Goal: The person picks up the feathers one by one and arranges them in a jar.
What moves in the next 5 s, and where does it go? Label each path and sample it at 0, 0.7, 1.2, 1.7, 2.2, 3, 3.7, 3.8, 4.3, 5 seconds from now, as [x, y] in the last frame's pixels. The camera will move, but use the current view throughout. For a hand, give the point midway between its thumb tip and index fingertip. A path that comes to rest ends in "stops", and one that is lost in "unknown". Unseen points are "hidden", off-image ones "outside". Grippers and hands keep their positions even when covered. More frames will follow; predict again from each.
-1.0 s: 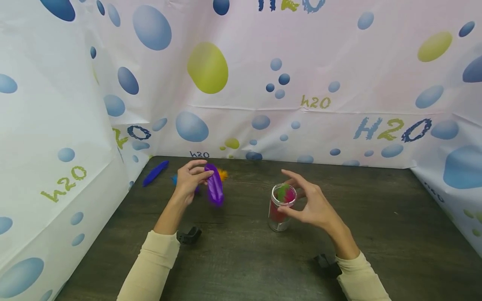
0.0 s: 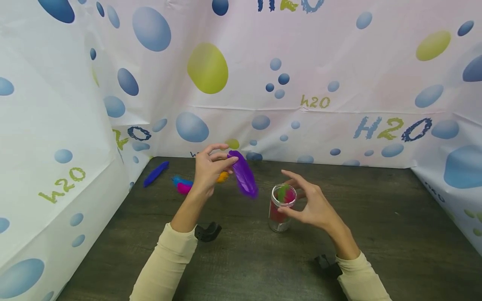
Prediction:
purple feather: [244, 174] [266, 164] [274, 173] [280, 182] [282, 191] stops
magenta feather: [184, 189] [184, 189] [184, 189] [184, 189] [184, 189] [184, 189] [184, 189] [184, 189] [189, 191] [193, 193]
left hand: [232, 152] [253, 143] [265, 150] [274, 161] [280, 170] [276, 175] [243, 180] [233, 180] [198, 178] [192, 187]

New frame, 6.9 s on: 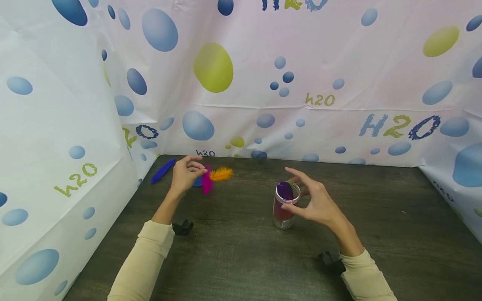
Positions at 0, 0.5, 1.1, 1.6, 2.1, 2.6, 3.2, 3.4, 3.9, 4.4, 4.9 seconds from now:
magenta feather: [207, 181] [210, 180] [217, 174] [230, 171] [251, 169] [271, 171] [285, 177] [286, 181] [286, 189] [287, 196] [286, 195]
left hand: [204, 165] [207, 165] [210, 159] [221, 154] [242, 151] [263, 151] [279, 159] [280, 163] [282, 176] [283, 178] [274, 177]

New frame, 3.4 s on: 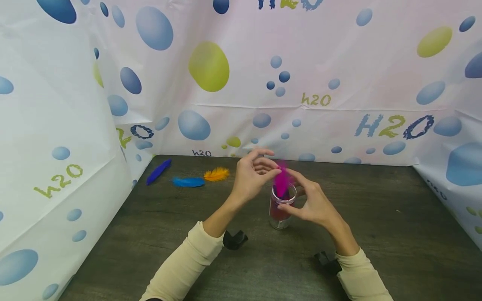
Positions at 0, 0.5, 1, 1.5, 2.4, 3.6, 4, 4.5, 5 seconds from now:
magenta feather: [282, 181] [283, 189] [283, 195] stops
left hand: [277, 163] [278, 175] [279, 178] [270, 177] [227, 176] [199, 179] [199, 181] [198, 180] [197, 177]

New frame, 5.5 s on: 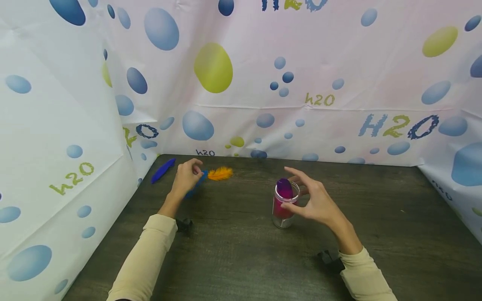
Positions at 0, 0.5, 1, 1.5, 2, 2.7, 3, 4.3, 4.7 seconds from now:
light blue feather: [197, 185] [207, 181] [212, 180] [216, 179] [221, 174] [242, 169] [251, 169] [269, 160] [274, 165]
left hand: [201, 169] [200, 163] [203, 160] [207, 158] [212, 154] [232, 146] [241, 145] [251, 136] [258, 143]

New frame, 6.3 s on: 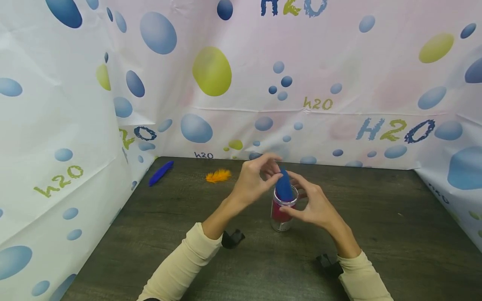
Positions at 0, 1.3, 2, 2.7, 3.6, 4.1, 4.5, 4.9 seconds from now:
light blue feather: [284, 185] [290, 195] stops
left hand: [282, 168] [278, 177] [241, 171] [226, 173] [227, 173] [226, 175] [224, 174] [225, 170]

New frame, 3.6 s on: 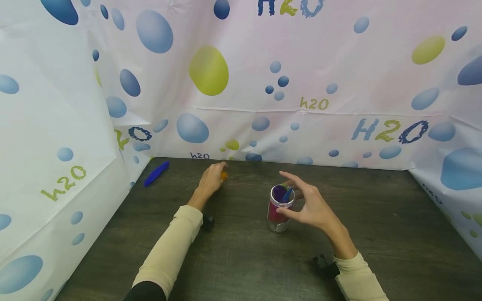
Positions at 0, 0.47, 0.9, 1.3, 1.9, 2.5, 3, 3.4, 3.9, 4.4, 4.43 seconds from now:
orange feather: [224, 176] [224, 176] [222, 176] [223, 178] [219, 180] [217, 188] [223, 184] [227, 190] [244, 191] [270, 173] [272, 172]
left hand: [223, 173] [223, 175] [221, 174] [221, 170] [221, 164] [218, 156] [223, 149] [229, 148] [240, 148] [256, 147] [257, 147]

